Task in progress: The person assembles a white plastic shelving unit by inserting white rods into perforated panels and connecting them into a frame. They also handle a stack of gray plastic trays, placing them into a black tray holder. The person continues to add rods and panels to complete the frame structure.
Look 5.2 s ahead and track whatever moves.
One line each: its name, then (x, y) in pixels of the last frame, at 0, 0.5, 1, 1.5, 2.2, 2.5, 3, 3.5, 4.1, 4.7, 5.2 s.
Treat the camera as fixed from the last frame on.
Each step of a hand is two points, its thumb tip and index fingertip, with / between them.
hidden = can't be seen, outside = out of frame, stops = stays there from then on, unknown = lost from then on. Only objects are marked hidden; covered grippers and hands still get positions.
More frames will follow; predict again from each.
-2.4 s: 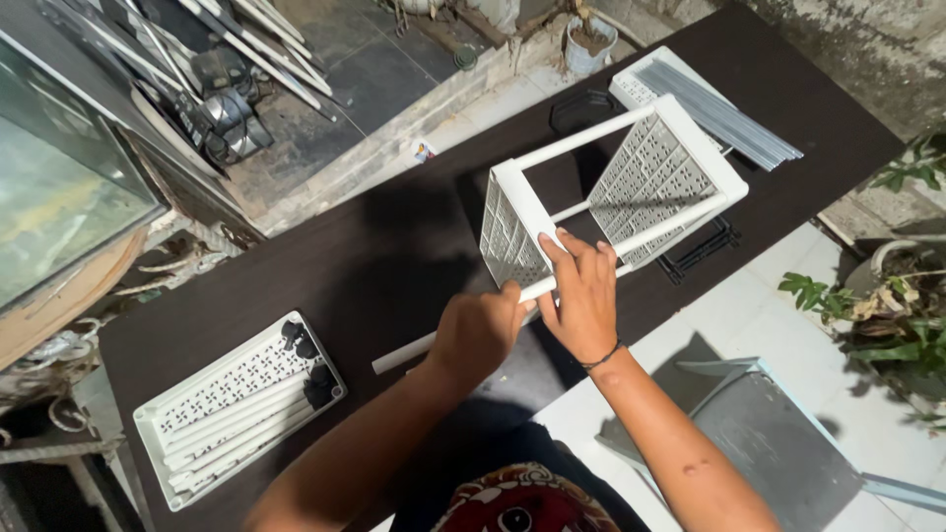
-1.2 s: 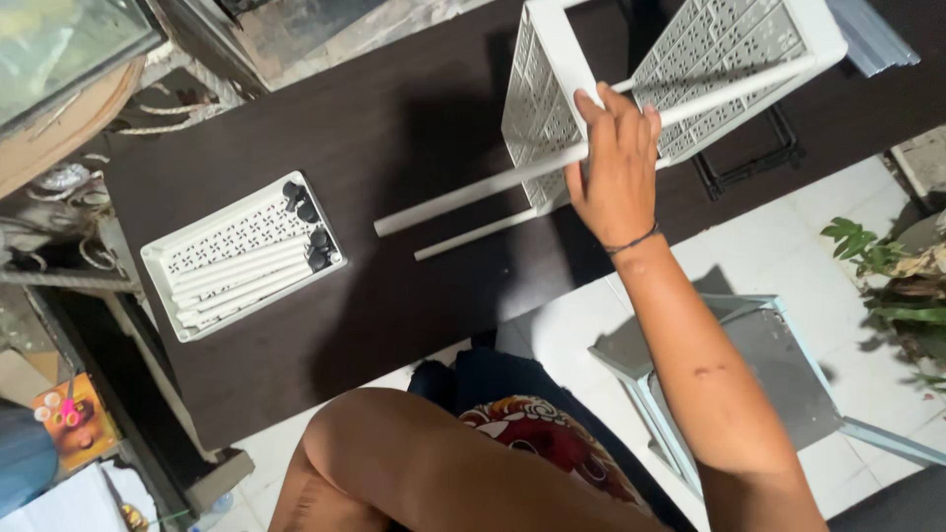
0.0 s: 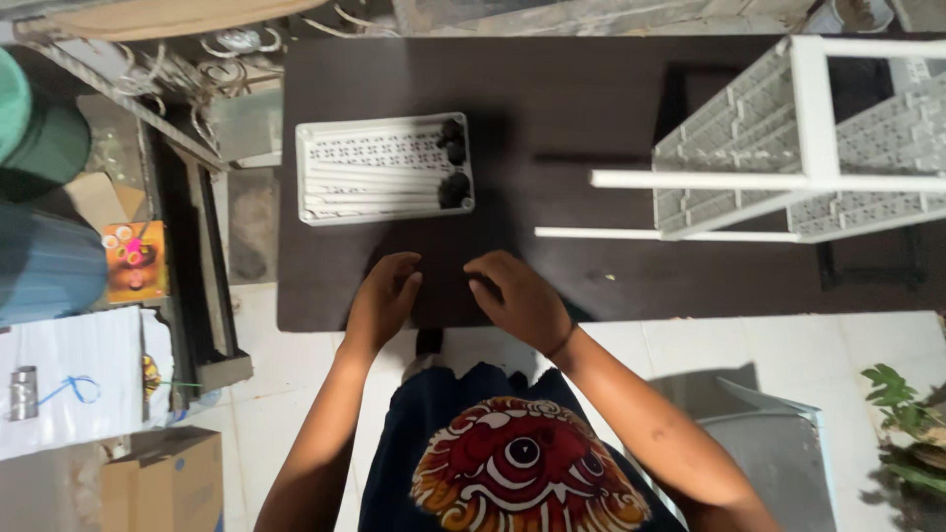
white plastic shelf frame with perforated panels: (806, 148) (806, 148) (806, 148) (806, 148) (806, 148) (806, 148) (941, 134) (912, 142) (916, 128) stops
white plastic rod: hidden (422, 175) (429, 180) (404, 172) (450, 176) (585, 133) (687, 74) (712, 52) (727, 35) (733, 20) (736, 15)
left hand: (418, 276)/(415, 254) (390, 179)/(397, 165) (401, 178)/(402, 169) (366, 172)/(369, 162) (439, 194)/(443, 165) (555, 148)/(556, 123) (699, 86)/(685, 78) (717, 62)/(713, 49) (736, 44)/(729, 32) (738, 30)/(736, 15) (739, 28)/(738, 12)
right hand: (474, 285)/(471, 269) (459, 197)/(448, 182) (464, 193)/(463, 178) (434, 186)/(434, 169) (489, 193)/(492, 158) (661, 162)/(659, 104) (828, 165)/(854, 107) (898, 34)/(895, 6) (880, 16)/(854, 31) stops

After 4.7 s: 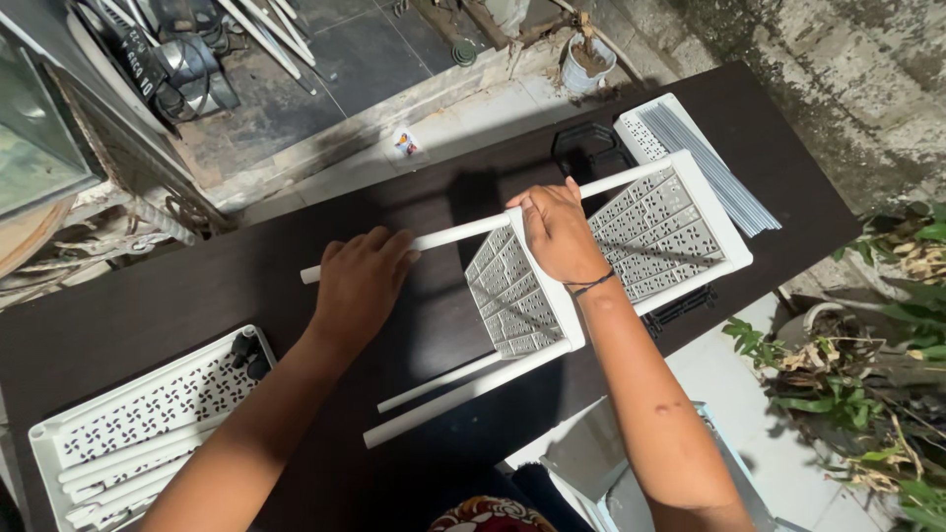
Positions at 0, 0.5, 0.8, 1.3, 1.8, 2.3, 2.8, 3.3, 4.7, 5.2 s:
left hand: (416, 254)/(408, 242) (415, 253)/(407, 243) (416, 251)/(408, 237) (424, 249)/(407, 248) (427, 238)/(408, 248) (468, 243)/(444, 242) (475, 223)/(446, 242) (493, 230)/(470, 232) (499, 213)/(468, 232) (495, 212)/(476, 212)

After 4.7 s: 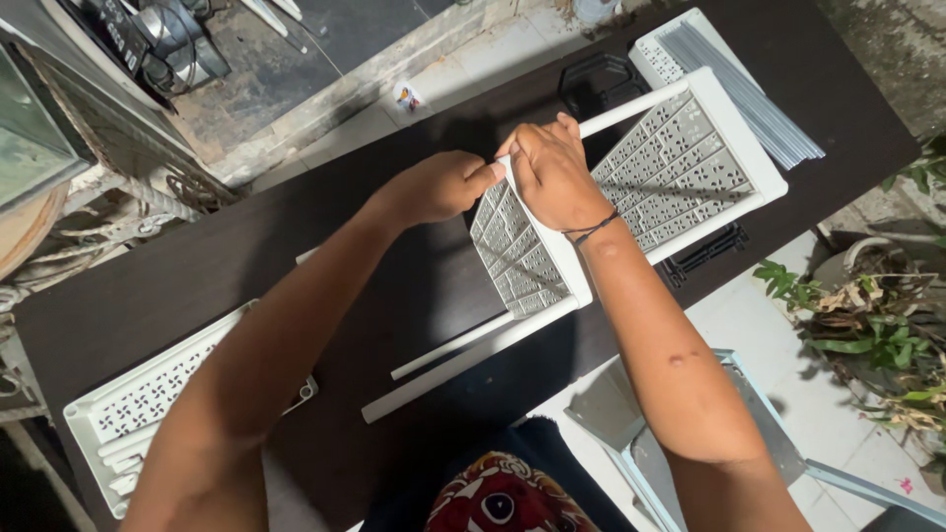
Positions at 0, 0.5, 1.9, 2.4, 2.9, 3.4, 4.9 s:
white plastic shelf frame with perforated panels: (624, 195) (617, 196) (612, 240) (625, 257) (630, 244) (630, 266) (568, 276)
white plastic rod: (402, 214) (392, 214) (490, 390) (497, 385) (505, 395) stops
left hand: (501, 171)/(471, 195) (496, 170)/(477, 173) (566, 352)/(556, 347) (562, 351)/(549, 342) (545, 384)/(526, 349) (489, 440)/(461, 413) (282, 398)/(276, 389)
right hand: (517, 153)/(509, 156) (515, 149)/(502, 154) (575, 337)/(565, 320) (578, 343)/(569, 319) (569, 345)/(573, 294) (556, 353)/(556, 307) (330, 404)/(317, 387)

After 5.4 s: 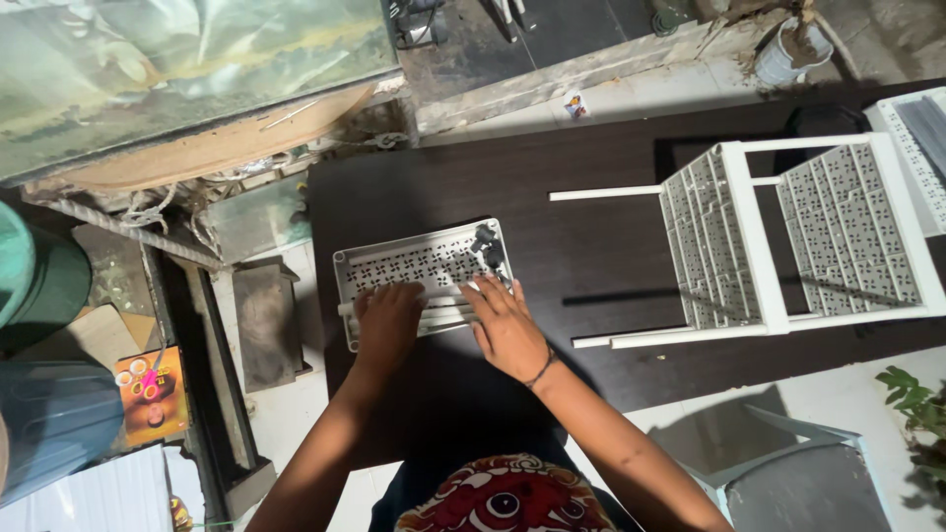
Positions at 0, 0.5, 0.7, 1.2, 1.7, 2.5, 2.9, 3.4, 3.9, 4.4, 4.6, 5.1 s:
white plastic shelf frame with perforated panels: (798, 236) (798, 236) (798, 236) (852, 247) (862, 245) (817, 247) (821, 238) (817, 243) stops
white plastic rod: (429, 297) (460, 335) (500, 332) (606, 281) (606, 215) (622, 207) (617, 203) (611, 202) (611, 200) (608, 197) (620, 193) (603, 195)
left hand: (421, 302)/(419, 291) (461, 345)/(462, 325) (503, 340)/(505, 322) (611, 287)/(612, 275) (610, 217)/(610, 204) (624, 213)/(627, 197) (633, 206)/(619, 210) (638, 204)/(620, 204) (665, 196)/(640, 201) (665, 187)/(638, 199) (680, 189)/(671, 184) (680, 188)/(661, 195)
right hand: (476, 325)/(464, 286) (552, 361)/(539, 329) (665, 323)/(679, 286) (752, 324)/(760, 287) (757, 291)/(775, 253) (697, 228)/(706, 172) (701, 225)/(694, 176) (697, 223)/(693, 177) stops

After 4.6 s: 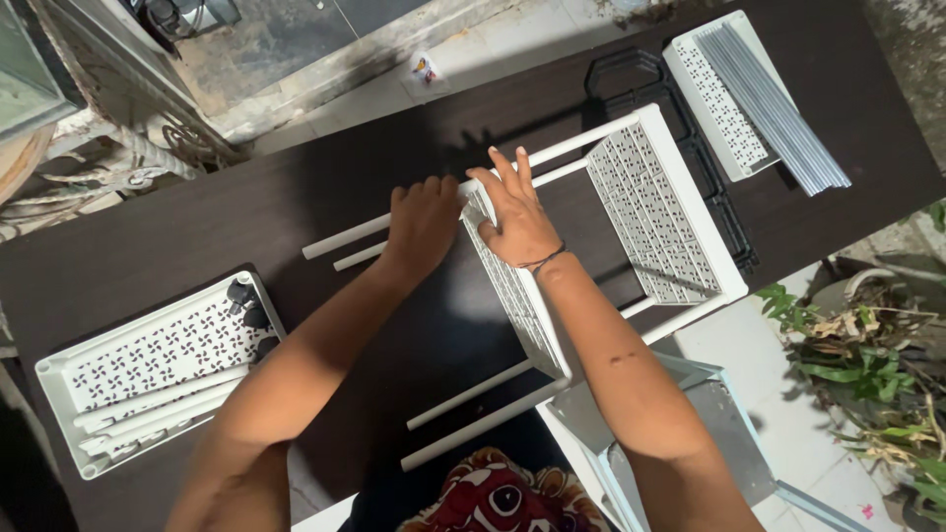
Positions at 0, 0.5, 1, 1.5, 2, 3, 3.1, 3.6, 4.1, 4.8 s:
white plastic shelf frame with perforated panels: (603, 239) (606, 238) (610, 240) (613, 239) (613, 241) (597, 233) (601, 235) (572, 238) (556, 247) (556, 247)
left hand: (462, 197)/(450, 194) (474, 188)/(465, 194) (477, 202)/(462, 185) (480, 180)/(473, 186) (483, 189)/(469, 176) (577, 396)/(559, 319) (574, 395)/(555, 319) (627, 410)/(609, 350) (834, 388)/(843, 352) (837, 326)/(848, 296)
right hand: (487, 226)/(471, 172) (491, 225)/(471, 172) (496, 223)/(480, 171) (497, 225)/(479, 175) (495, 226)/(479, 174) (479, 222)/(480, 158) (496, 255)/(491, 192) (672, 411)/(681, 351) (861, 392)/(865, 349) (879, 326)/(876, 302)

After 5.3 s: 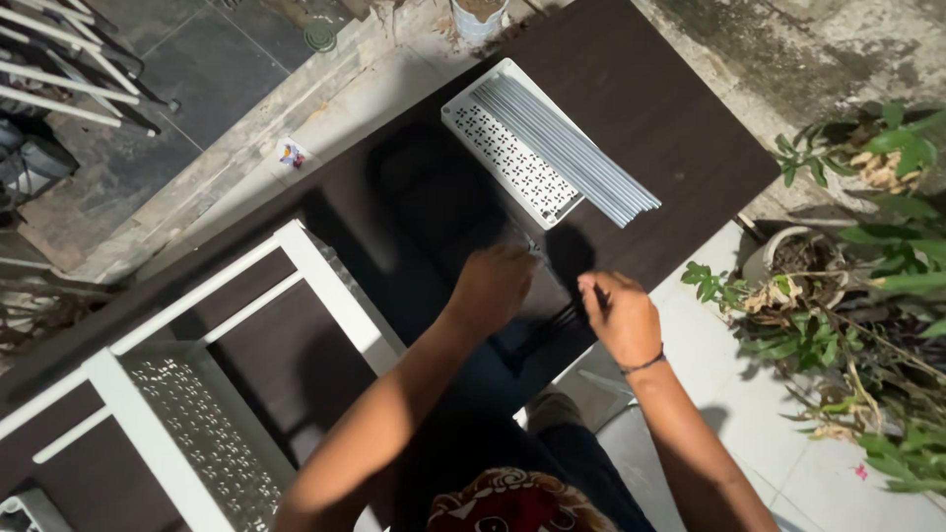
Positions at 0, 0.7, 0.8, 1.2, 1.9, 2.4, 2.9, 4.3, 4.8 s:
thin gray rod: hidden (540, 153) (542, 152) (537, 147) (503, 180) (492, 207) (495, 203) (516, 192) (516, 192)
left hand: (530, 279)/(538, 263) (551, 181)/(539, 188) (554, 181)/(547, 191) (555, 175)/(552, 184) (522, 211)/(517, 219) (509, 231)/(493, 232) (515, 233)/(494, 231) (570, 182)/(568, 191) (558, 205)/(556, 210)
right hand: (584, 284)/(585, 278) (600, 211)/(606, 200) (600, 208)/(604, 197) (604, 207)/(608, 198) (564, 255)/(565, 246) (545, 279)/(546, 268) (544, 281)/(545, 265) (606, 205)/(612, 199) (599, 231)/(600, 223)

